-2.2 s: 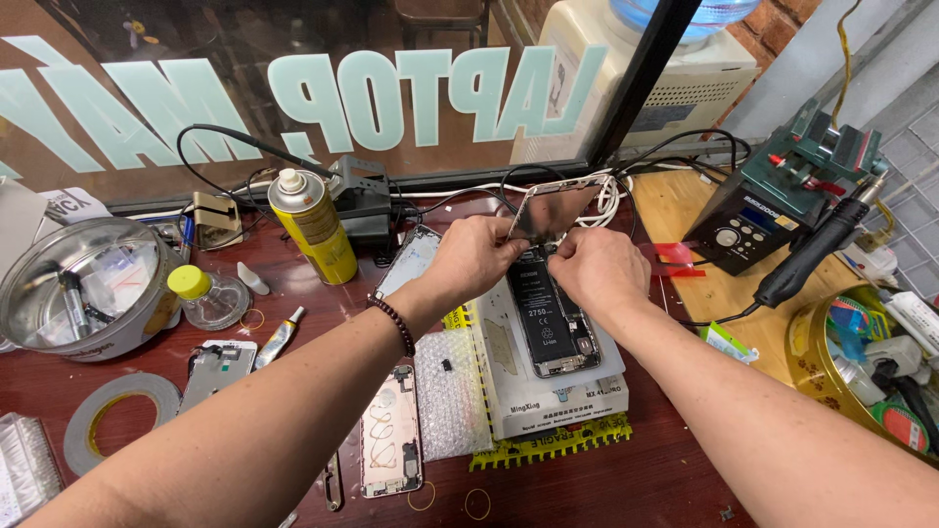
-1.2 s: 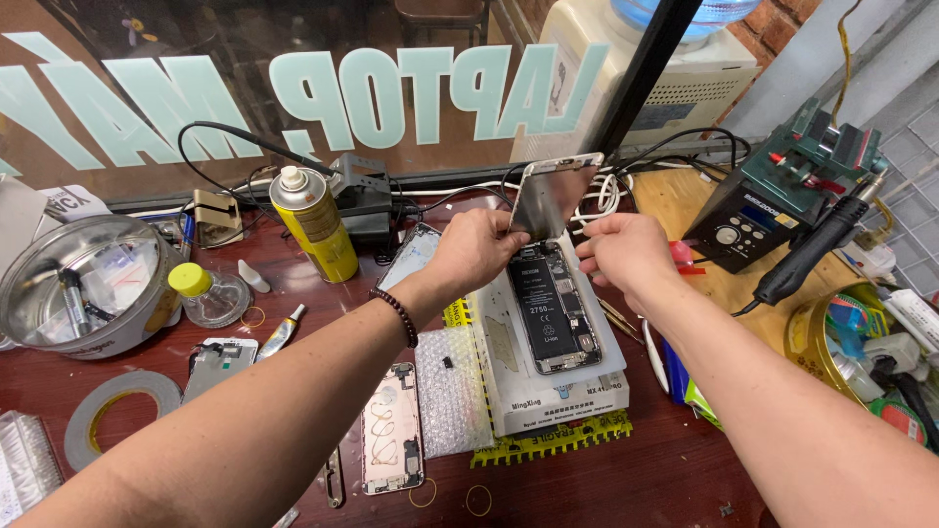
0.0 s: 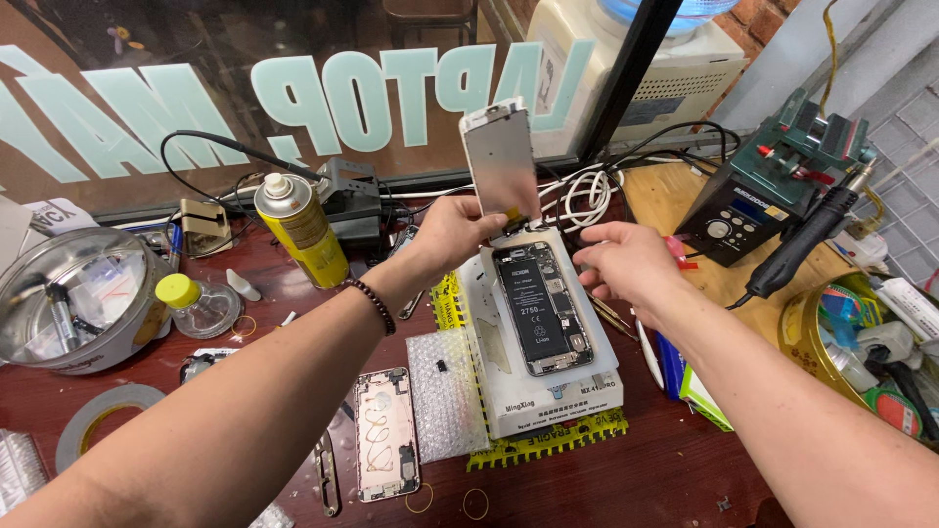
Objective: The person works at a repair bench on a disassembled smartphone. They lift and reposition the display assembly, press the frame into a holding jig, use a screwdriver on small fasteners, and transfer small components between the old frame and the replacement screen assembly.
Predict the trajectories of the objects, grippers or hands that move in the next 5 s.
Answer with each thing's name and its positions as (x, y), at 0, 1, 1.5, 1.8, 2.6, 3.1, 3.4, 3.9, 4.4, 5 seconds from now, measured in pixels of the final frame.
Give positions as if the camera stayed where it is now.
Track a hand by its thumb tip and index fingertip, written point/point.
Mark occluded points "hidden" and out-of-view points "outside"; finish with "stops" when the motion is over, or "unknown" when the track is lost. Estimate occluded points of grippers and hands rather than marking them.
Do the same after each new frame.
white phone display assembly: (502, 161) (493, 181) (494, 185) (485, 179) (458, 187) (556, 219) (586, 267) (573, 291) (601, 272) (578, 252)
open phone body with black battery: (541, 307) (541, 307) (541, 307) (541, 307) (541, 307) (541, 307) (541, 307) (528, 307) (495, 265) (399, 284)
left hand: (505, 218)/(512, 224) (502, 236)/(509, 247) (503, 238)/(506, 251) (495, 235)/(501, 246) (477, 239)/(485, 249) (550, 255)/(553, 269) (504, 268)/(498, 280) (507, 299)/(506, 311) (457, 260)/(459, 266) (377, 284)/(383, 281)
right hand: (587, 256)/(583, 239) (586, 308)/(578, 288) (571, 316)/(572, 312) (566, 313)/(578, 308) (575, 326)/(572, 320) (581, 197)/(568, 202) (608, 245)/(594, 248) (595, 270)/(580, 271) (631, 258)/(613, 264) (612, 241)/(600, 244)

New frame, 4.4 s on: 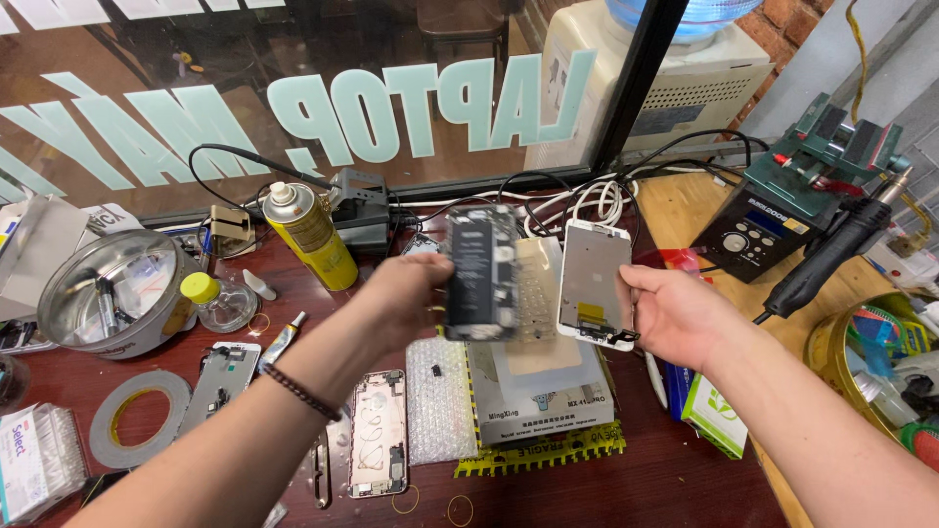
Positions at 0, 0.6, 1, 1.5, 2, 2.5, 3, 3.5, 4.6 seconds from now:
white phone display assembly: (596, 283) (562, 255) (549, 249) (555, 242) (518, 215) (522, 291) (530, 289) stops
open phone body with black battery: (481, 273) (405, 289) (409, 293) (415, 291) (406, 285) stops
left hand: (448, 267)/(450, 273) (386, 289)/(392, 286) (396, 292)/(393, 299) (416, 285)/(404, 288) (512, 228)/(522, 236) (495, 261)/(497, 269) (499, 280)/(478, 285) (557, 274)/(540, 269) (525, 291)/(526, 282)
right hand: (627, 269)/(609, 275) (605, 252)/(593, 254) (592, 252)/(591, 247) (596, 252)/(589, 250) (565, 249)/(548, 252) (661, 290)/(657, 283) (618, 325)/(612, 315) (613, 307)/(617, 294) (604, 358)/(614, 345)

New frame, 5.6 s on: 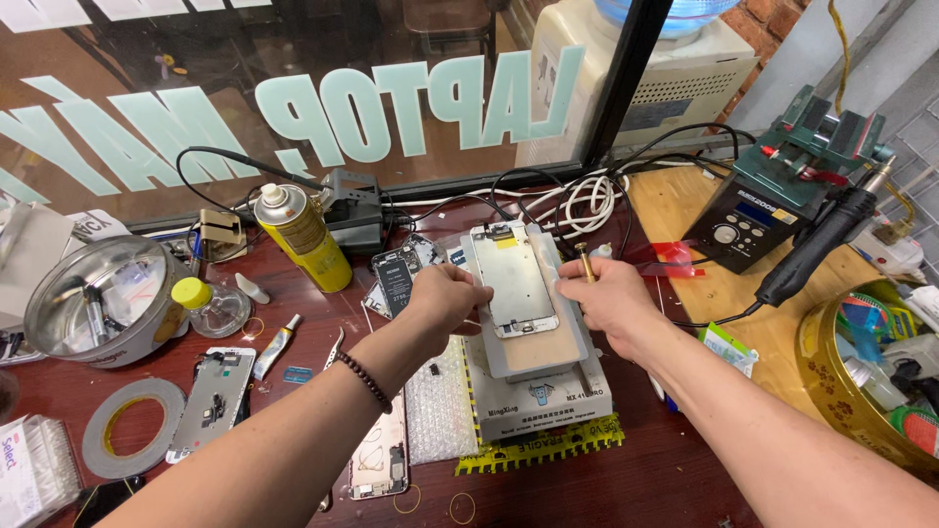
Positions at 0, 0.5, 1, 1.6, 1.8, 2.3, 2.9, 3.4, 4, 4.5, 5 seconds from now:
gold precision screwdriver: (588, 270) (614, 265) (598, 273) (569, 277) (568, 276) (568, 278) (559, 283) (540, 292) (549, 286) (561, 283) (562, 277)
translucent plastic tray with tan pad: (530, 305) (524, 327) stops
left hand: (491, 291)/(476, 288) (470, 284)/(462, 288) (520, 320)/(506, 304) (511, 326)/(503, 322) (516, 331)/(507, 311) (519, 327)/(521, 310) (521, 327)/(521, 310) (517, 325)/(521, 311) (523, 326)/(523, 309) (519, 333)/(521, 310) (513, 311)/(513, 307)
right hand: (558, 285)/(560, 277) (632, 233)/(606, 256) (584, 274)/(582, 273) (551, 292)/(570, 239) (551, 292)/(571, 240) (552, 293)/(572, 239) (544, 297)/(561, 244) (534, 294)/(527, 283) (544, 280)/(535, 270) (553, 288)/(534, 276) (561, 274)/(558, 246)

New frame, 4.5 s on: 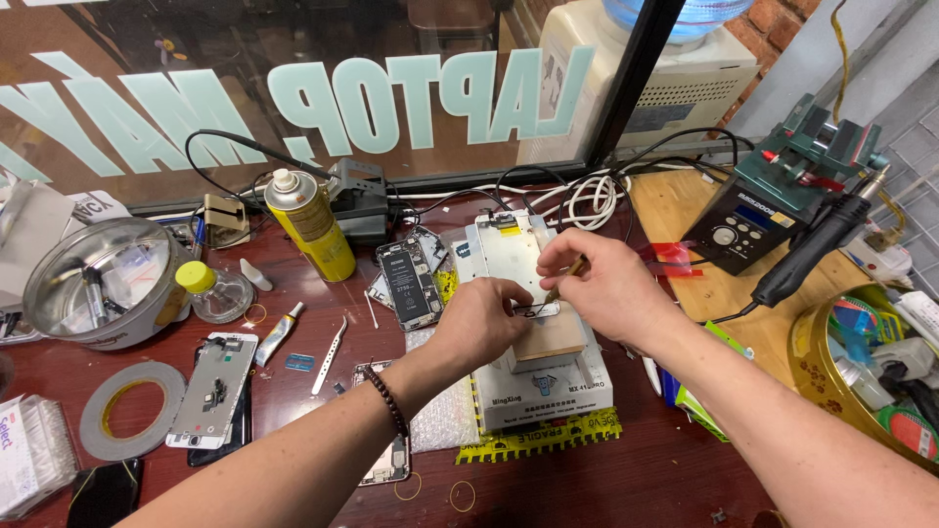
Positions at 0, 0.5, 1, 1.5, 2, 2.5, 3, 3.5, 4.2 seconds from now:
gold precision screwdriver: (569, 276) (572, 269) (581, 274) (578, 268) (575, 266) (581, 268) (570, 276) (561, 279) (527, 292)
left hand: (525, 324)/(527, 302) (520, 302)/(520, 299) (463, 291)/(469, 285) (471, 293)/(478, 283) (473, 295)/(478, 281) (475, 302)/(477, 279) (487, 306)/(486, 292) (512, 320)/(512, 299) (515, 315)/(516, 305)
right hand: (561, 281)/(543, 268) (570, 267)/(567, 239) (585, 265)/(585, 244) (586, 250)/(584, 234) (584, 247)/(581, 233) (588, 253)/(586, 235) (562, 279)/(552, 258) (554, 276)/(547, 256) (525, 275)/(513, 263)

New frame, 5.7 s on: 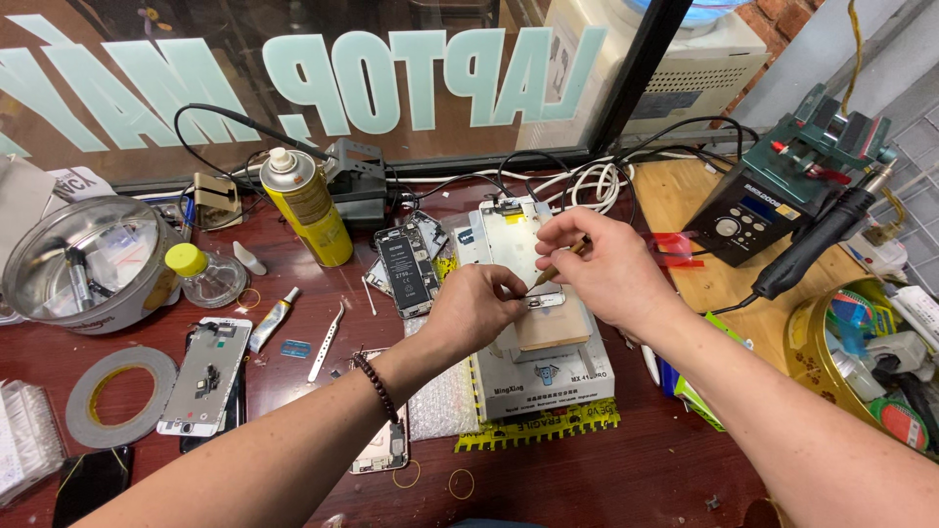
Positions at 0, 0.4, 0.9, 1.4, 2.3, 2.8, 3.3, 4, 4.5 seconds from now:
gold precision screwdriver: (556, 267) (563, 260) (591, 265) (589, 264) (596, 283) hidden hidden hidden (596, 266)
small metal bracket: hidden hidden hidden hidden (532, 301) (532, 301) (530, 302) (527, 300) (506, 265)
left hand: (523, 307)/(522, 296) (506, 289)/(507, 287) (462, 273)/(466, 267) (467, 277)/(474, 269) (479, 284)/(481, 275) (516, 301)/(519, 297) (516, 300)/(519, 299) (519, 308)/(520, 302) (499, 270)/(492, 272)
right hand: (552, 254)/(541, 240) (559, 245)/(555, 229) (589, 251)/(586, 233) (589, 244)/(586, 230) (572, 294)/(570, 273) (548, 305)/(551, 303) (542, 309)/(538, 297) (539, 307)/(545, 301) (567, 271)/(566, 261)

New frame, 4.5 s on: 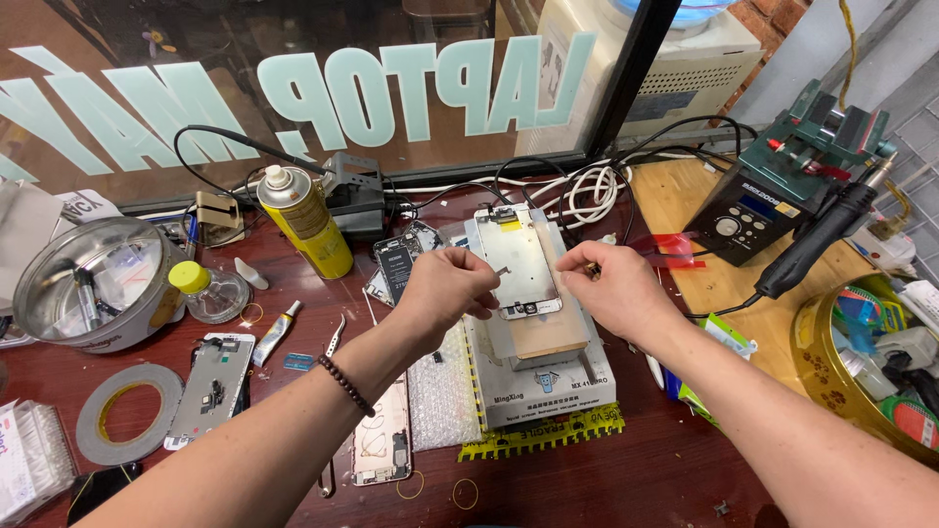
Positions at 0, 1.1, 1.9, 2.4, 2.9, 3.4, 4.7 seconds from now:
white phone display assembly: (516, 261) (516, 261) (516, 261) (514, 256) (512, 253) (517, 260) (551, 217)
gold precision screwdriver: (593, 271) (597, 273) (577, 275) (538, 299) (560, 288) (580, 278) (605, 321)
left hand: (495, 278)/(488, 281) (461, 266)/(453, 268) (486, 289)/(488, 295) (516, 311)/(492, 308) (516, 312)/(496, 308) (503, 301)/(498, 289) (538, 272)/(536, 259)
right hand: (564, 277)/(562, 267) (573, 282)/(570, 277) (550, 290)/(547, 277) (531, 301)/(513, 278) (533, 297)/(509, 280) (559, 283)/(554, 271) (570, 237)/(575, 248)

